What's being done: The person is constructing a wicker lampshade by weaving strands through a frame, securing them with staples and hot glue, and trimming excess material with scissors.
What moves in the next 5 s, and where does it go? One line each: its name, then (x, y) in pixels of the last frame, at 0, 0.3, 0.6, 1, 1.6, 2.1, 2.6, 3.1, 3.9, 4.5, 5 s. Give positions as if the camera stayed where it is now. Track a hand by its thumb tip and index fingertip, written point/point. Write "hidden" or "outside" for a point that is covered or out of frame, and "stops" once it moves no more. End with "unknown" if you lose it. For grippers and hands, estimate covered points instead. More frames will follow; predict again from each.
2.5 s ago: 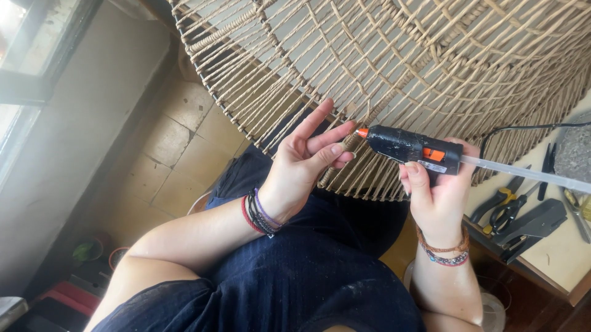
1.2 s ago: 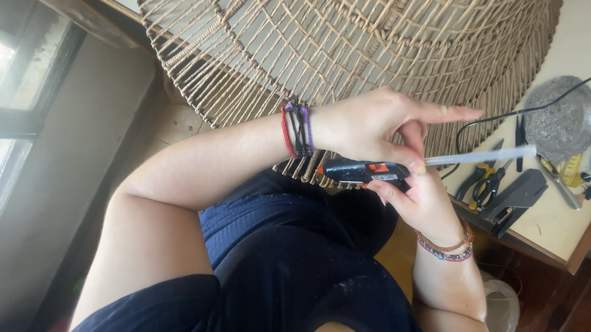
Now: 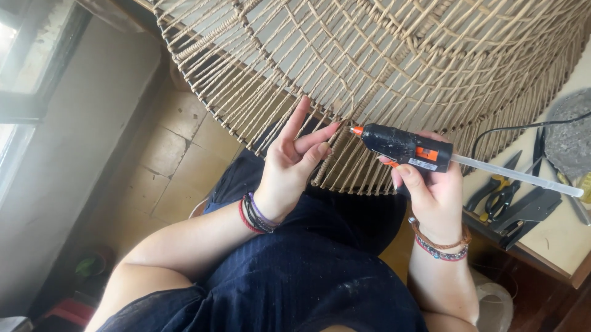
black hot glue gun with orange nozzle: (406, 148) (397, 145) (394, 143) (395, 141) (396, 137) (389, 143) (391, 141) (394, 134) (390, 145) (545, 191) (552, 157)
left hand: (325, 145)/(304, 99) (325, 146)/(306, 100) (324, 147)/(307, 100) (324, 147)/(307, 100) (324, 147)/(306, 97) (324, 147)/(307, 98) (326, 148)/(307, 97) (327, 148)/(311, 96) (330, 149)/(313, 95) (346, 157)/(325, 98) (357, 159)/(330, 102)
right hand: (404, 161)/(415, 134) (399, 158)/(413, 137) (396, 155)/(413, 136) (396, 151)/(419, 132) (398, 148)/(422, 128) (393, 154)/(416, 132) (394, 152)/(422, 128) (396, 149)/(428, 125) (394, 157)/(419, 135) (522, 200)/(579, 197) (474, 162)/(486, 148)

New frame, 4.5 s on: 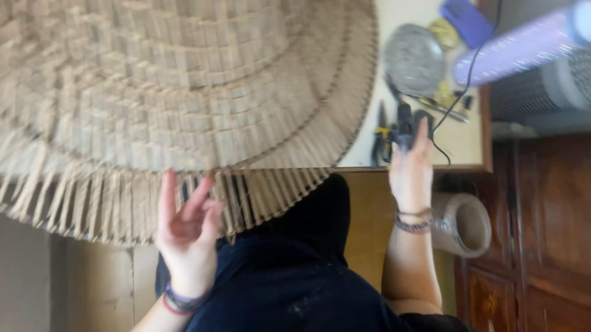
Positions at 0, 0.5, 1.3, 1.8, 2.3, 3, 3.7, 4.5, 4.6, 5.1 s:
black hot glue gun with orange nozzle: (404, 127) (400, 96) stops
loose tan wicker strand: hidden hidden (218, 181) (219, 171) (231, 163) (229, 172) (234, 165) (211, 168) stops
left hand: (220, 211)/(167, 175) (236, 202)/(177, 174) (205, 199)/(210, 193) (207, 186)/(211, 179) (222, 181)/(231, 178) (223, 163)/(232, 141) (223, 188)/(212, 170) (202, 223)/(206, 192) (201, 223)/(206, 193) (201, 212)/(204, 191)
right hand: (394, 144)/(425, 120) (335, 141)/(336, 126) (236, 183)/(230, 191) (241, 180)/(233, 189) (237, 177)/(236, 187) (245, 175)/(242, 172) (249, 176)/(249, 173) stops

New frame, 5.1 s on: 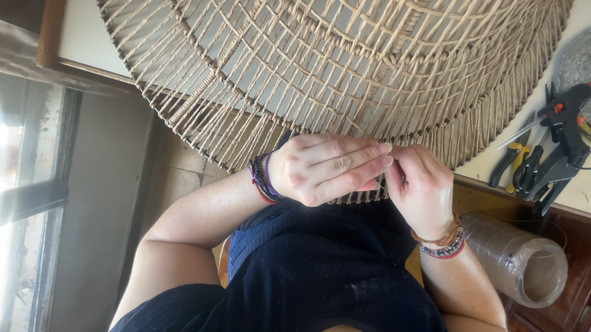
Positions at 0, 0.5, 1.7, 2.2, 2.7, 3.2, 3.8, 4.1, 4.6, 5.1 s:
loose tan wicker strand: (369, 136) (366, 133) (374, 143) (373, 143) (377, 146) (378, 150) (371, 145) (375, 147) (379, 152) (383, 155)
left hand: (381, 185)/(388, 164) (384, 197)/(393, 165) (376, 204)/(353, 181) (374, 199)/(351, 187) (378, 141)/(395, 118) (378, 133)/(401, 123) (350, 137)/(365, 78) (361, 134)/(373, 125) (379, 141)/(417, 127) (377, 127)/(422, 129)
right hand: (390, 156)/(389, 156) (392, 156)/(393, 157) (387, 151)/(386, 154) (385, 151)/(385, 153) (384, 153)/(387, 155) (378, 155)/(383, 157) (378, 156)/(383, 158) (382, 159)/(381, 155) (382, 159)/(384, 156) (384, 151)/(388, 149)

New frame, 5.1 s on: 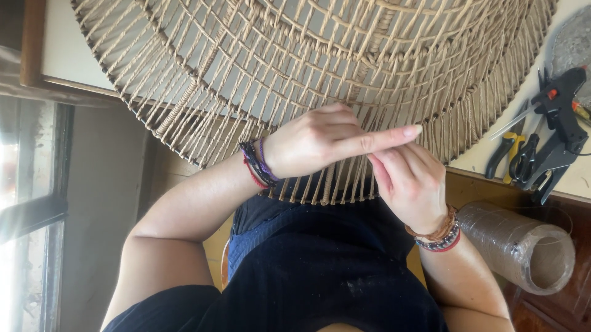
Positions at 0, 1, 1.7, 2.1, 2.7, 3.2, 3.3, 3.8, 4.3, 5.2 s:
loose tan wicker strand: (368, 155) (365, 139) (361, 140) (358, 149) (354, 146) (362, 140) (360, 140) (354, 132) (355, 139) (348, 141)
left hand: (362, 126)/(403, 128) (370, 129)/(384, 98) (361, 128)/(387, 115) (365, 118)/(395, 123) (355, 107)/(391, 121) (348, 109)/(388, 109) (353, 123)/(378, 113) (271, 130)/(333, 124) (327, 183)/(326, 296) (371, 182)/(359, 237)
right hand: (371, 151)/(375, 148) (372, 148)/(370, 141) (362, 146)/(366, 144) (360, 149)/(363, 147) (359, 146)/(356, 144) (376, 151)/(368, 164) (374, 150)/(364, 165) (359, 145)/(359, 160) (391, 190)/(374, 168) (454, 270)/(451, 277)

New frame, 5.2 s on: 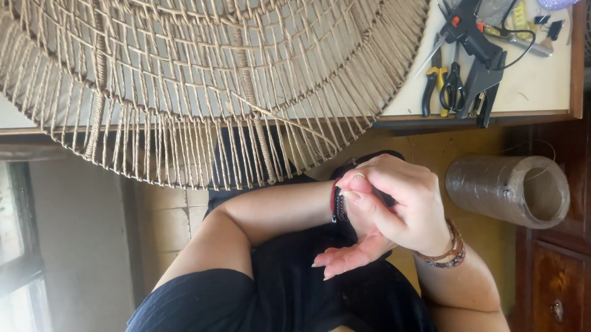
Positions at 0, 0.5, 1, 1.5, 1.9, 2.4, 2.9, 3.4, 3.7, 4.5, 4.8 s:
loose tan wicker strand: (282, 120) (282, 120) (282, 120) (282, 120) (282, 120) (282, 120) (282, 120) (282, 120) (282, 120) (276, 109) (280, 97)
left hand: (301, 146)/(308, 204) (302, 162)/(313, 209) (303, 168)/(315, 208) (310, 166)/(320, 199) (371, 161)/(378, 203) (375, 162)/(379, 199) (322, 154)/(322, 148) (294, 132)/(326, 106) (234, 116)/(316, 92) (199, 123)/(173, 107) (225, 116)/(217, 109)
right hand: (348, 186)/(354, 197) (343, 196)/(338, 200) (335, 193)/(334, 207) (338, 188)/(343, 202) (333, 186)/(343, 210) (344, 178)/(353, 126) (346, 153)/(348, 146) (350, 126)/(344, 118) (363, 113)/(354, 103) (286, 122)/(283, 114) (290, 97)/(285, 105)

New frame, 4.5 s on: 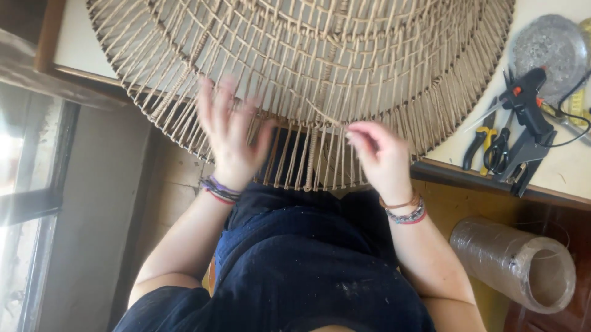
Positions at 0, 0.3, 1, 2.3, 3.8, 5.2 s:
loose tan wicker strand: (332, 121) (340, 111) (341, 112) (341, 116) (329, 116) (341, 179)
left hand: (273, 115)/(261, 94) (298, 115)/(296, 107) (289, 121)/(310, 95) (259, 102)/(197, 45) (261, 114)/(260, 83) (281, 195)/(303, 183)
right hand: (350, 136)/(349, 128) (361, 115)/(352, 121) (358, 113)/(352, 115) (369, 113)/(375, 116) (373, 141)/(366, 159) (386, 226)/(382, 216)

